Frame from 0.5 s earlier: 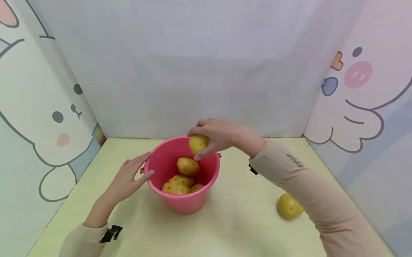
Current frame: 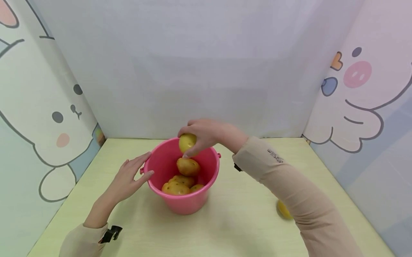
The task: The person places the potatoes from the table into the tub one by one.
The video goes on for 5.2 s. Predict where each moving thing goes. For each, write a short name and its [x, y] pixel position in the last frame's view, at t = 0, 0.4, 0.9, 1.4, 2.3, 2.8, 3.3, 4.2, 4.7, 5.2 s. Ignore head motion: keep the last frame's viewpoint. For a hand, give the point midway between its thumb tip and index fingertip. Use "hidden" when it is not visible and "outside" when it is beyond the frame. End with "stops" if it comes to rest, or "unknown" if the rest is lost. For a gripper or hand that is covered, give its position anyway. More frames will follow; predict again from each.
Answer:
yellow potato: [188, 143] [180, 144] [173, 147] [172, 150] [176, 169] stops
right hand: [181, 150] [173, 150] [167, 153] [165, 156] [166, 152] [177, 149] [185, 145] [196, 148] [206, 150] [212, 153]

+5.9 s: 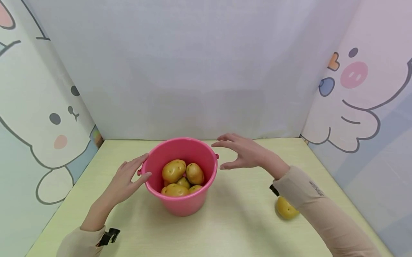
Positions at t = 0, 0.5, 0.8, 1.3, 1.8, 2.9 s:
right hand: [217, 159] [224, 161] [228, 164] [234, 167] [240, 172] [260, 184]

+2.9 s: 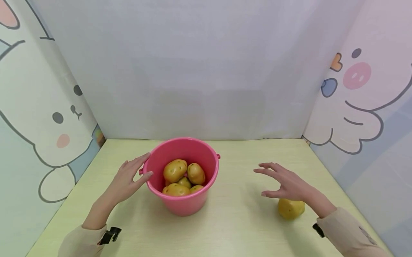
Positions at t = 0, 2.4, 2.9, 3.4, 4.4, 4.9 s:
yellow potato: [291, 207] [291, 207] [288, 206] [289, 207] [285, 203] [278, 199]
right hand: [261, 185] [284, 208] [284, 211] [284, 212] [281, 208] [274, 206]

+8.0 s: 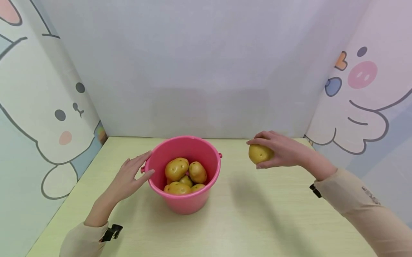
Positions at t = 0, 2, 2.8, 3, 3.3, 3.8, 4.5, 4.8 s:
yellow potato: [260, 152] [205, 133] [180, 141] [176, 143] [173, 145] [171, 149] [187, 174] [187, 174]
right hand: [254, 158] [196, 138] [172, 144] [167, 147] [164, 149] [162, 154] [167, 147] [171, 144]

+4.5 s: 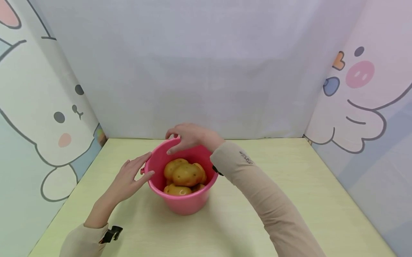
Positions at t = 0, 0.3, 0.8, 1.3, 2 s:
right hand: [166, 148] [170, 144] [184, 146] [198, 150] unknown

